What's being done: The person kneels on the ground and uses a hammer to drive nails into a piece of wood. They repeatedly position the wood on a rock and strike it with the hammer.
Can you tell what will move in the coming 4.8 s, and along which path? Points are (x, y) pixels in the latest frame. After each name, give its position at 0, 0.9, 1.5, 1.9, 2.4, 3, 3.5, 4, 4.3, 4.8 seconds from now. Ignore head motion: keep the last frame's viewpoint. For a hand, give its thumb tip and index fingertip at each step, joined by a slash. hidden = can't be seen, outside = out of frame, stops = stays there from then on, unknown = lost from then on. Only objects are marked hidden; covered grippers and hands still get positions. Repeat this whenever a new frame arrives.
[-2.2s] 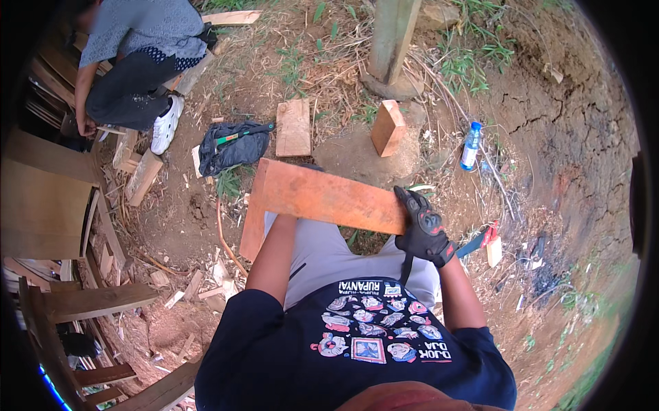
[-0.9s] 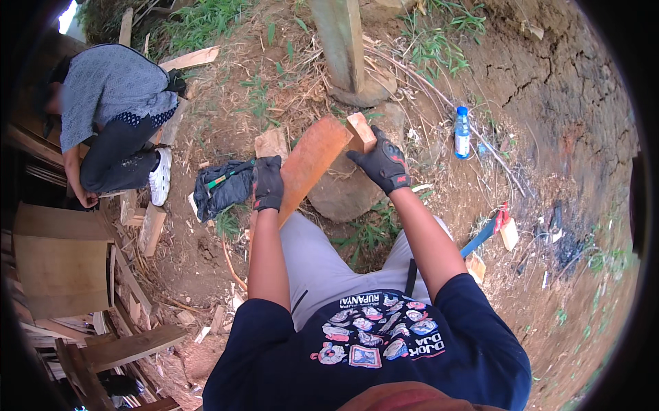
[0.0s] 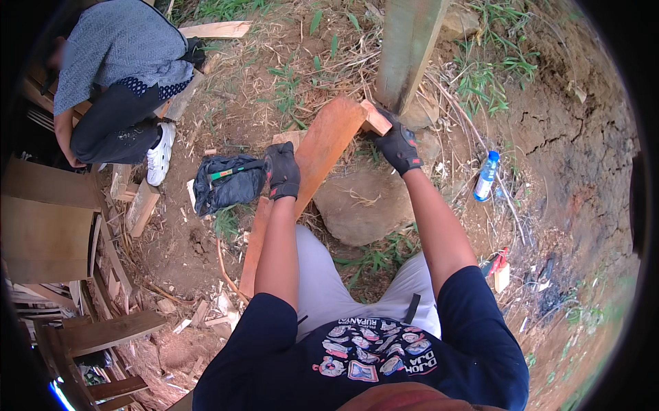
long reddish wooden plank: (317, 154) (330, 156) (329, 162) (331, 158) (297, 193) (276, 228) (280, 238) (298, 224) (307, 186) (308, 176)
short wooden block: (374, 119) hidden hidden (375, 131) (384, 181) (397, 165) (347, 142) (387, 172) (380, 180) (377, 182)
left hand: (288, 142)/(284, 150) (301, 147)/(295, 152) (302, 148)/(295, 152) (304, 142)/(299, 148) (267, 184)/(262, 189) (240, 221)/(233, 224) (253, 231)/(249, 236) (272, 207)/(266, 212) (291, 155)/(279, 156) (292, 148)/(278, 146)
right hand: (371, 133)/(376, 113) (365, 131)/(371, 116) (370, 167)/(387, 151) (370, 132)/(378, 122) (389, 191)/(394, 170) (407, 162)/(405, 140) (349, 160)/(369, 132) (371, 198)/(392, 151) (373, 204)/(378, 156) (371, 204)/(378, 156)

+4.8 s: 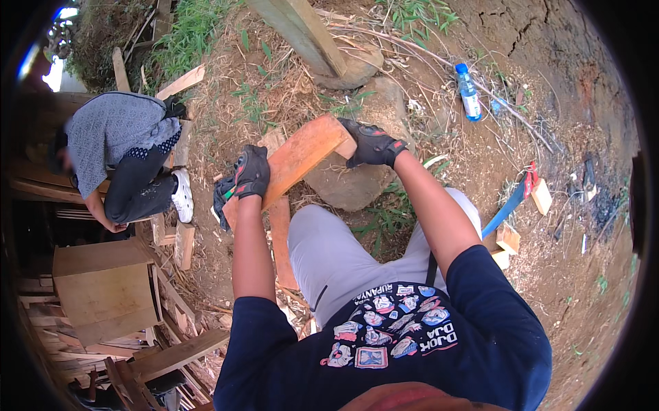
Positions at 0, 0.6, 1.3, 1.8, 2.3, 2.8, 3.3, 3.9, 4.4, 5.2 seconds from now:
long reddish wooden plank: (285, 164) (289, 166) (321, 174) (332, 160) (306, 167) stops
green-handled claw hammer: (230, 192) (230, 192) (230, 192) (230, 192) (230, 192) (230, 192) (244, 183) (210, 211) (378, 225) (366, 122)
left hand: (263, 148)/(255, 152) (267, 147)/(261, 153) (297, 158)/(295, 162) (304, 143)/(302, 146) (272, 177)/(277, 171) (323, 231)/(319, 225) (330, 227)/(331, 215) (319, 228)/(322, 224) (367, 291)/(371, 286) (359, 290)/(363, 282)
right hand: (348, 166)/(337, 121) (350, 139)/(358, 104) (329, 228)/(318, 209) (333, 144)/(324, 118) (314, 193)/(303, 177) (256, 196)/(260, 186) (260, 171)/(265, 168) (249, 235)/(258, 213) (401, 251)/(410, 250) (387, 130)/(396, 127)

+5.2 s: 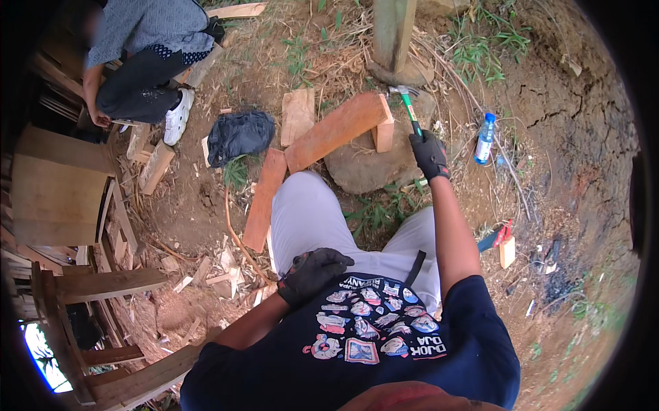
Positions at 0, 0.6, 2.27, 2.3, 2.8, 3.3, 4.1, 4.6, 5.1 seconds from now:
long reddish wooden plank: (336, 129) (334, 130) (318, 119) (315, 119) (323, 119) (321, 122) (324, 148) (324, 142) (324, 142)
short wooden block: (383, 133) (383, 133) (381, 125) (379, 125) (386, 126) (390, 115) (394, 91) (386, 96) (386, 96)
green-handled claw hammer: (413, 117) (403, 128) (403, 128) (403, 128) (403, 128) (403, 128) (403, 128) (394, 122) (392, 111)
left hand: (343, 267)/(346, 261) (306, 112)/(303, 114) (326, 88)/(319, 87) (322, 89)/(315, 88) (333, 89)/(326, 89) (324, 90)/(323, 91) (343, 113)/(339, 114) (372, 138)/(369, 133) (375, 137)/(373, 132)
right hand: (412, 135)/(418, 137) (385, 148)/(403, 132) (367, 130)/(379, 118) (364, 130)/(376, 117) (370, 131)/(383, 119) (373, 130)/(386, 120) (408, 98)/(407, 105) (405, 134)/(414, 133) (398, 123)/(408, 126)

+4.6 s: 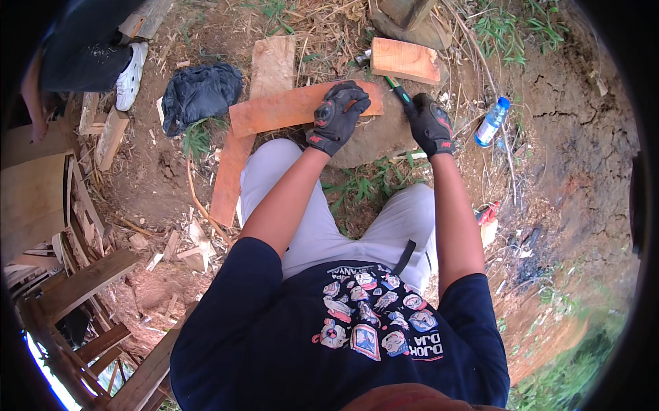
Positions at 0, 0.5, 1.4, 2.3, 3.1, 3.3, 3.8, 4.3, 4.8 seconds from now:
green-handled claw hammer: (396, 89) (397, 78) (430, 74) (434, 205) (427, 159) (429, 168) (429, 184) (419, 171) (406, 138)
right hand: (406, 104)/(416, 102) (401, 92)/(411, 95) (448, 122)/(425, 119) (430, 227)/(421, 232) (413, 183)/(415, 176) (414, 190)/(415, 185) (412, 203)/(414, 198) (410, 192)/(409, 188) (405, 171)/(411, 159)

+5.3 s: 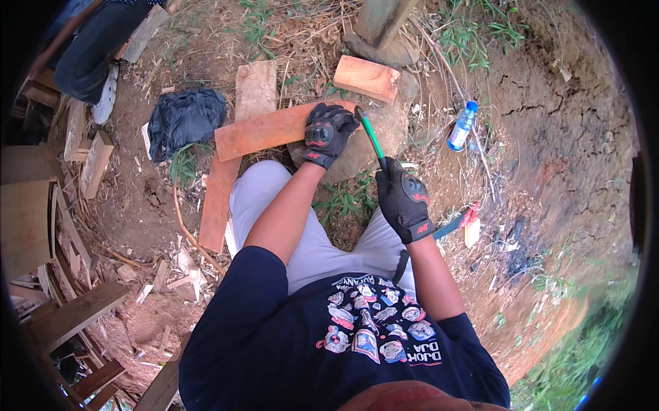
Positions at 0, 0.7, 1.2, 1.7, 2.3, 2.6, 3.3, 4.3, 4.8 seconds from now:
green-handled claw hammer: (375, 144) (374, 148) (400, 153) (393, 169) (391, 135) (385, 139) (380, 144) (379, 146) (370, 148)
left hand: (355, 123)/(352, 119) (354, 123)/(351, 119) (350, 127)/(351, 120) (345, 98)/(337, 91) stops
right hand: (383, 172)/(387, 161) (379, 179)/(382, 166) (393, 184)/(399, 169) (391, 198)/(395, 186) (390, 169)/(393, 157) (385, 173)/(389, 159) (380, 177)/(385, 163) stops

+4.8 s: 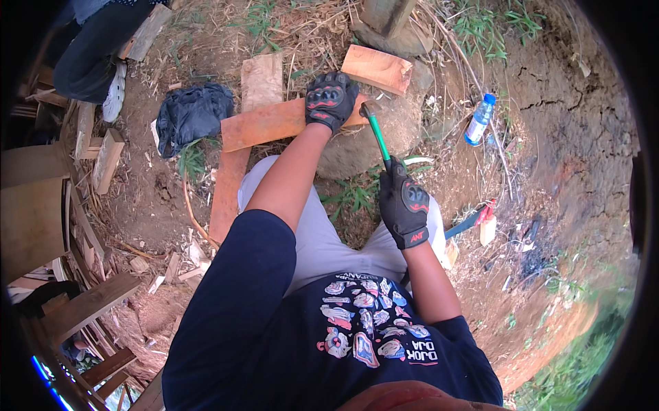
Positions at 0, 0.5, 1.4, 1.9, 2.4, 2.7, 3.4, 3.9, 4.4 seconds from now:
long reddish wooden plank: (293, 118) (293, 118) (293, 118) (302, 119) (298, 115) (273, 110) (250, 136) (265, 105) (295, 72)
short wooden block: (377, 70) (377, 70) (377, 70) (377, 70) (377, 70) (377, 70) (377, 68) (383, 70) (380, 86)
green-handled claw hammer: (380, 143) (397, 135) (443, 194) (419, 197) (402, 196) (389, 148) (356, 111) stops
left hand: (356, 87)/(345, 85) (355, 87)/(344, 85) (360, 83)/(349, 79) (324, 145)/(315, 89) (316, 131)/(306, 88) (292, 120)/(266, 79) (231, 116)/(250, 118) (280, 128)/(265, 85) (321, 91)/(325, 41)
right hand: (387, 175)/(393, 159) (396, 172)/(403, 152) (431, 222)/(439, 208) (411, 214)/(416, 208) (395, 210)/(394, 211) (390, 174)/(396, 155) (385, 94)/(410, 57) (388, 88)/(399, 40) (370, 95)/(384, 47)

